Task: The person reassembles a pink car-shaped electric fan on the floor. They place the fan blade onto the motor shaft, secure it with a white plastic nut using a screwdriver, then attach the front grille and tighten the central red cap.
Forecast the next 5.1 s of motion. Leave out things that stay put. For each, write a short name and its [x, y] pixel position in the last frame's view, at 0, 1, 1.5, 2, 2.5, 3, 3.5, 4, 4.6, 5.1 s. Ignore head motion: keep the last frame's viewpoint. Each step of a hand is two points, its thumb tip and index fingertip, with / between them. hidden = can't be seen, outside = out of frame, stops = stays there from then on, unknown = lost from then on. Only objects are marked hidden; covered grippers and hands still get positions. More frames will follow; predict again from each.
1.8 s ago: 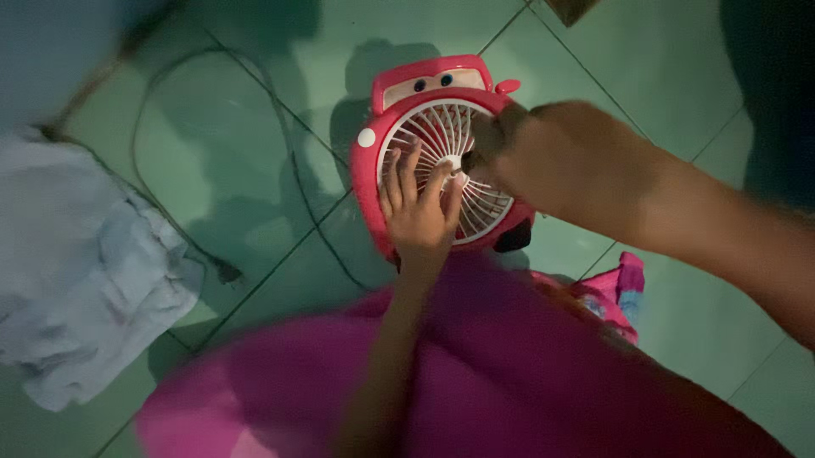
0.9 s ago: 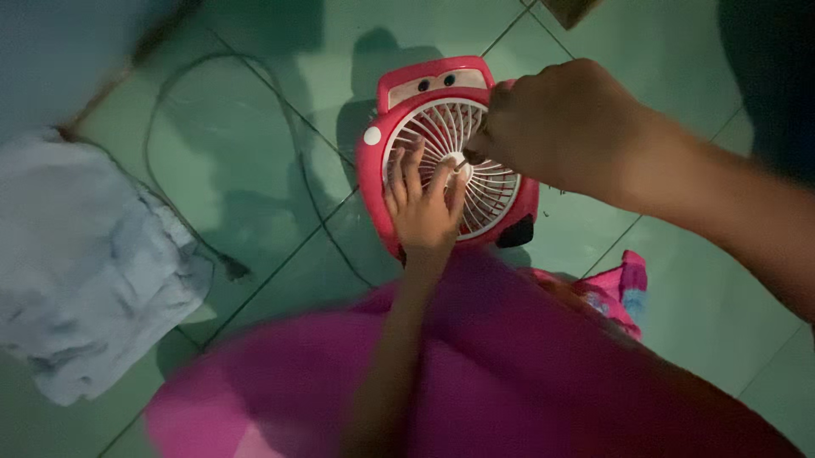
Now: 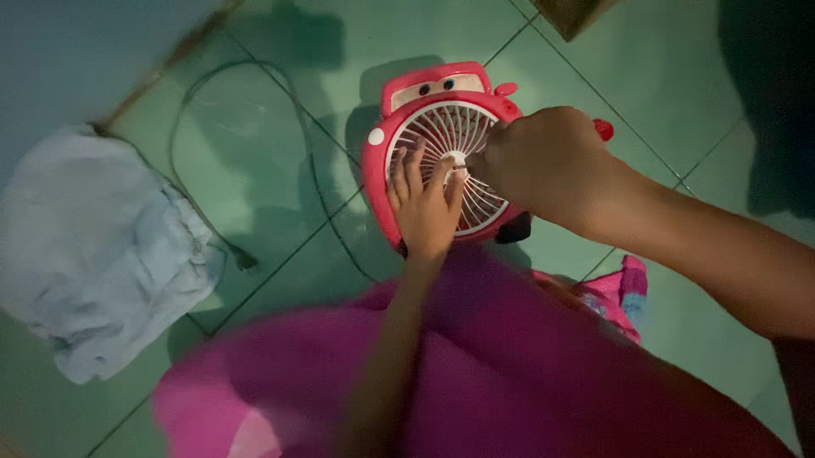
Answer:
black-handled screwdriver: [471, 163] [471, 169] [475, 170] [476, 157] [463, 130] [566, 107] [597, 161] [595, 177] stops
round red cap: [602, 130] [602, 130] [602, 130] [602, 130] [602, 130] [602, 130] [602, 130] [602, 130] [532, 136] [457, 172]
left hand: [462, 174]/[449, 160] [461, 175]/[448, 160] [462, 179]/[449, 162] [460, 179]/[447, 163] [462, 178]/[448, 160] [458, 178]/[447, 164] [459, 183]/[444, 169] [461, 182]/[444, 170] [463, 195]/[446, 171] [442, 183]/[431, 161]
right hand: [518, 169]/[497, 169] [495, 149]/[500, 140] [537, 166]/[486, 128] [474, 164]/[518, 146] [535, 156]/[517, 148] [620, 137]/[650, 138] [613, 189]/[625, 186] [603, 163]/[627, 117] [524, 156]/[528, 124] [456, 195]/[451, 161]

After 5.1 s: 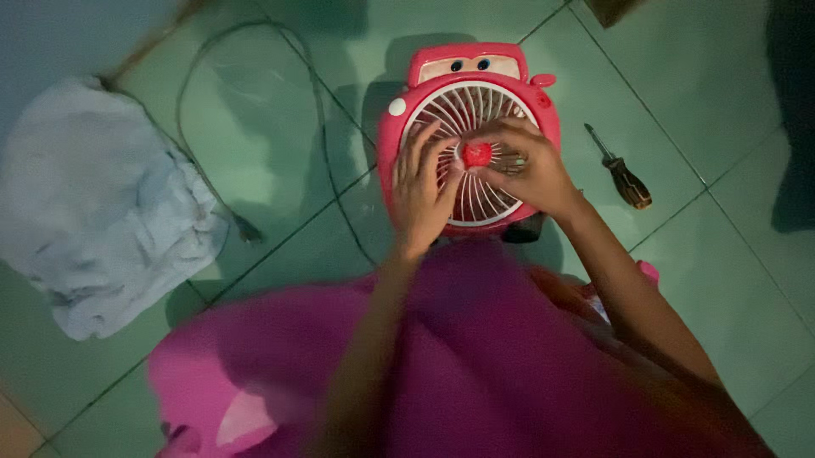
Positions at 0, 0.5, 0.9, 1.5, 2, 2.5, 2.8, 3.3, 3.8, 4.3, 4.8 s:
round red cap: [476, 154] [479, 162] [480, 161] [479, 163] [473, 159] [470, 164] [468, 169] [464, 165] [468, 167] [465, 164] [473, 165]
left hand: [460, 165]/[450, 141] [479, 159]/[449, 138] [480, 156]/[450, 136] [479, 157]/[451, 144] [482, 159]/[437, 125] [475, 158]/[429, 129] [479, 167]/[434, 130] [474, 160]/[431, 131] [456, 161]/[432, 136] [443, 151]/[432, 132] [478, 160]/[440, 129]
right hand: [473, 178]/[471, 142] [461, 173]/[475, 148] [478, 180]/[489, 154] [470, 177]/[482, 152] [469, 172]/[492, 158] [459, 184]/[482, 151] [472, 199]/[483, 174] [460, 205]/[485, 192] [477, 203]/[504, 164] [483, 211]/[501, 167] [487, 189]/[469, 150]

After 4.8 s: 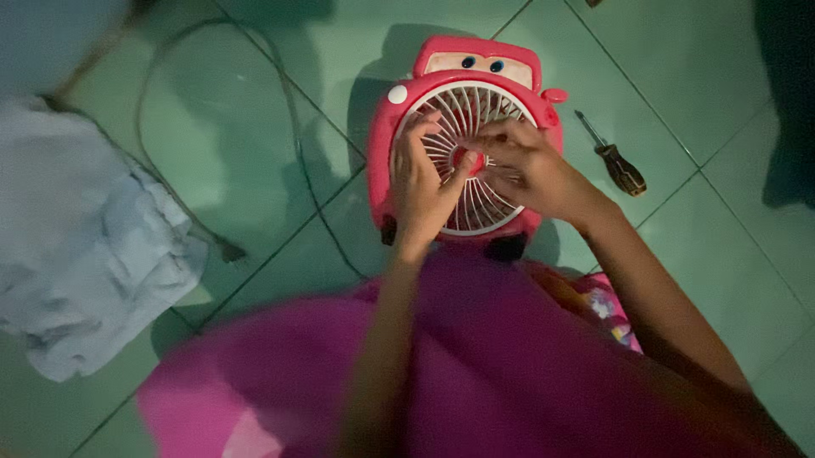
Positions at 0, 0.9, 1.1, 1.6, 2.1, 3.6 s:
pink car-shaped fan: [465, 148] [472, 140] [471, 138] [469, 146] [470, 143] [438, 157]
round red cap: [470, 160] [477, 151] [474, 151] [471, 158] [474, 154] [414, 169]
left hand: [475, 154]/[433, 123] [406, 174]/[378, 154] [407, 182]/[382, 161] [398, 163]/[368, 152] [402, 167]/[377, 149] [378, 167]/[360, 149]
right hand: [486, 185]/[466, 144] [465, 165]/[492, 131] [462, 159]/[492, 140] [479, 180]/[482, 142] [468, 173]/[482, 139] [547, 152]/[561, 118]

